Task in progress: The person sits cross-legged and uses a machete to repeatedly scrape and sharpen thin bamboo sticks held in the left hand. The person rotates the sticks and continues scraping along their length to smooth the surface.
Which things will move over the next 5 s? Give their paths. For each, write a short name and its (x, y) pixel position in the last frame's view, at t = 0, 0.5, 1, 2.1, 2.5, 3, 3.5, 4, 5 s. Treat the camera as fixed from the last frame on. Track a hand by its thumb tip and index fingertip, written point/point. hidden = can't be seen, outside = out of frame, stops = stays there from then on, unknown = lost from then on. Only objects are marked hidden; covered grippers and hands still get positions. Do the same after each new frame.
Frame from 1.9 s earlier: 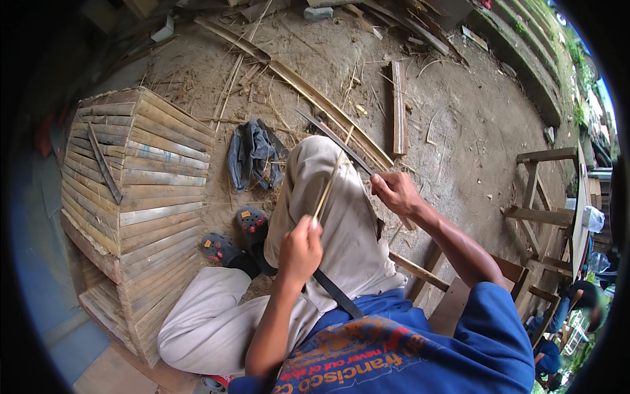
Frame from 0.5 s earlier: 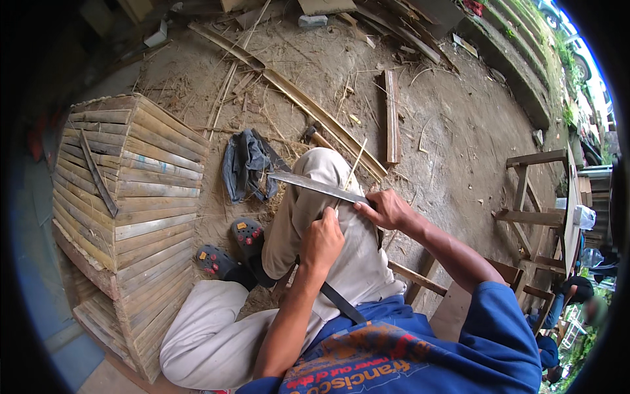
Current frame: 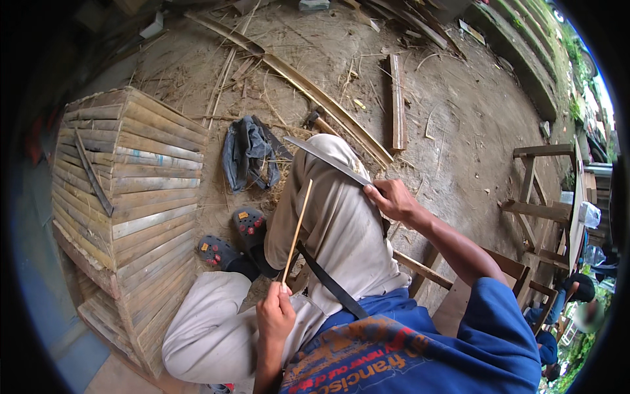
machete with wooden handle: (346, 171) (339, 180) (350, 171) (340, 177) (342, 176) (342, 173) (337, 184) (337, 175) (339, 170)
thin bamboo stick: (297, 233) (357, 164) (302, 243) (312, 244) (353, 163) (283, 249) (357, 169) (307, 233) (290, 254)
left hand: (286, 284)/(290, 288) (344, 196)/(340, 202) (294, 286)/(295, 287) (300, 296)/(303, 301) (342, 202)/(343, 210) (274, 296)/(279, 307) (343, 213)/(345, 223) (298, 280)/(306, 293) (283, 295)/(289, 311)

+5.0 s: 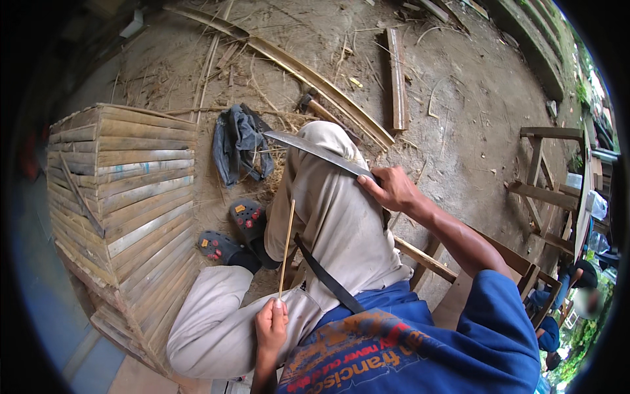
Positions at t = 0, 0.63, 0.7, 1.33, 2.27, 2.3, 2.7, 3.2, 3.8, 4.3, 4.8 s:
machete with wooden handle: (335, 160) (332, 177) (332, 175) (335, 169) (335, 173) (336, 173) (340, 161) (338, 161) (340, 158) (338, 161) (349, 149)
thin bamboo stick: (286, 251) (343, 191) (340, 199) (360, 144) (358, 152) (359, 153) (319, 243) (365, 139) (297, 236) (351, 174) (319, 191)
left hand: (282, 294)/(289, 309) (327, 229)/(332, 248) (320, 247)/(324, 266) (344, 186)/(345, 198) (343, 189)/(344, 205) (343, 191)/(343, 207) (297, 283)/(300, 299) (348, 180)/(351, 197) (286, 285)/(293, 301) (334, 213)/(334, 228) (307, 237)/(311, 252)
right hand: (358, 180)/(379, 188) (357, 193)/(378, 193) (357, 193)/(378, 193) (361, 184)/(379, 185) (360, 189)/(381, 190) (359, 190)/(381, 190) (361, 179)/(380, 183) (364, 181)/(384, 185) (363, 175)/(382, 184) (362, 180)/(383, 184) (368, 172)/(382, 183)

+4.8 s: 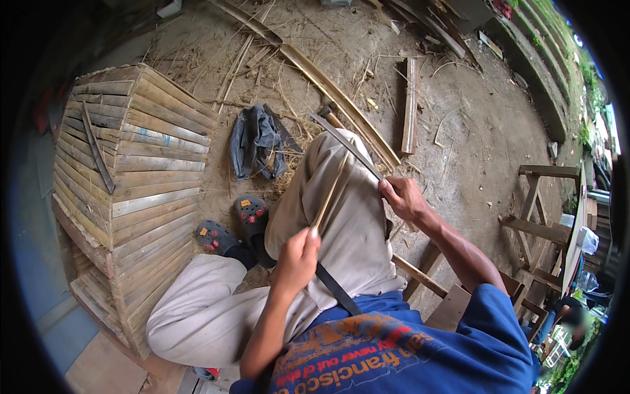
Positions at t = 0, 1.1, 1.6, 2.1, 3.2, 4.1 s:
machete with wooden handle: (362, 160) (350, 174) (359, 171) (346, 177) (330, 161) (324, 180)
thin bamboo stick: (331, 192) (371, 159) (331, 239) (367, 160) (215, 195) (222, 246)
left hand: (313, 233)/(314, 249) (351, 198)/(354, 216) (306, 277)/(306, 294) (349, 197)/(348, 212) (256, 235)/(276, 232) (156, 267)/(166, 239)
right hand: (377, 182)/(387, 196) (374, 191)/(391, 200) (373, 192)/(389, 201) (367, 194)/(388, 200) (314, 208)/(311, 191) (310, 229)/(313, 226)

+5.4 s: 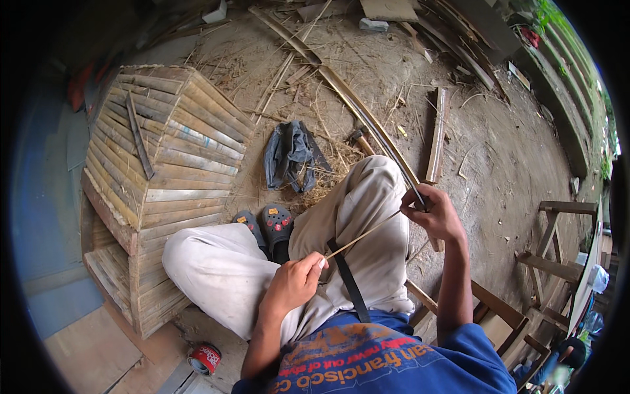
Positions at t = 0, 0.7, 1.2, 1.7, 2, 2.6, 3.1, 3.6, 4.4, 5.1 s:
machete with wooden handle: (411, 182) (428, 189) (392, 196) (393, 184) (390, 203) (391, 189) (379, 203) (384, 196) (382, 198) (385, 193)
thin bamboo stick: (362, 235) (360, 189) (402, 173) (356, 225) (402, 191) (332, 235) (401, 191) (351, 224) (360, 226) (349, 234)
left hand: (321, 262)/(321, 264) (347, 204)/(354, 212) (382, 205)/(379, 205) (334, 264)/(336, 264) (381, 214)/(381, 215) (303, 277)/(308, 277) (373, 220)/(373, 221) (331, 255)/(335, 257) (342, 248)/(344, 256) (321, 269)/(323, 275)
right hand: (406, 211)/(406, 198) (431, 198)/(422, 215) (400, 214)/(412, 213) (399, 204)/(409, 216) (400, 219)/(412, 220) (400, 209)/(410, 220) (395, 223)/(411, 197) (395, 217)/(410, 191) (395, 220)/(409, 192) (396, 214)/(409, 191)

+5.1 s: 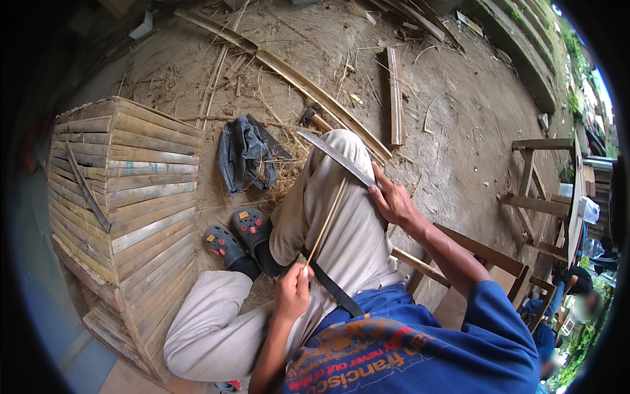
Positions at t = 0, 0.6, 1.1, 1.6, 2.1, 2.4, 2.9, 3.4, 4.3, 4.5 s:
thin bamboo stick: (326, 223) (337, 217) (364, 148) (332, 219) (366, 158) (336, 216) (367, 158) (337, 218) (354, 178) (365, 162)
left hand: (307, 266)/(311, 271) (321, 249)/(322, 253) (345, 187)/(345, 190) (312, 263)/(316, 265) (345, 201)/(346, 203) (317, 252)/(320, 251) (344, 203)/(346, 204) (318, 255)/(321, 257) (331, 221)/(331, 219) (341, 206)/(340, 204)

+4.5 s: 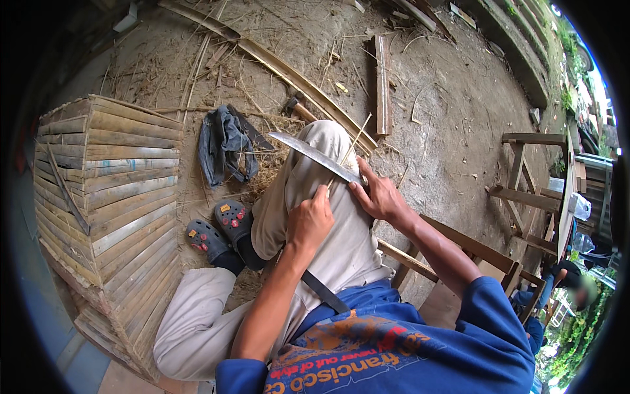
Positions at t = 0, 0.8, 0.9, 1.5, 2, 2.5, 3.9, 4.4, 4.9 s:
machete with wooden handle: (330, 165) (331, 166) (329, 166) (320, 180) (320, 167) (328, 163) (338, 160) (330, 165) (327, 166)
thin bamboo stick: (348, 153) (348, 150) (338, 164) (324, 189) (311, 212) (331, 179) (321, 213) (344, 172) (349, 162)
left hand: (323, 198)/(322, 196) (323, 197)/(323, 192) (314, 211)/(316, 205) (299, 241)/(302, 232) (295, 250)/(299, 245) (309, 224)/(312, 227) (302, 247)/(305, 256) (324, 212)/(327, 217) (325, 196)/(326, 201)
right hand: (354, 182)/(363, 156) (351, 184)/(362, 157) (350, 185)/(362, 158) (344, 194)/(360, 160) (346, 188)/(359, 158) stops

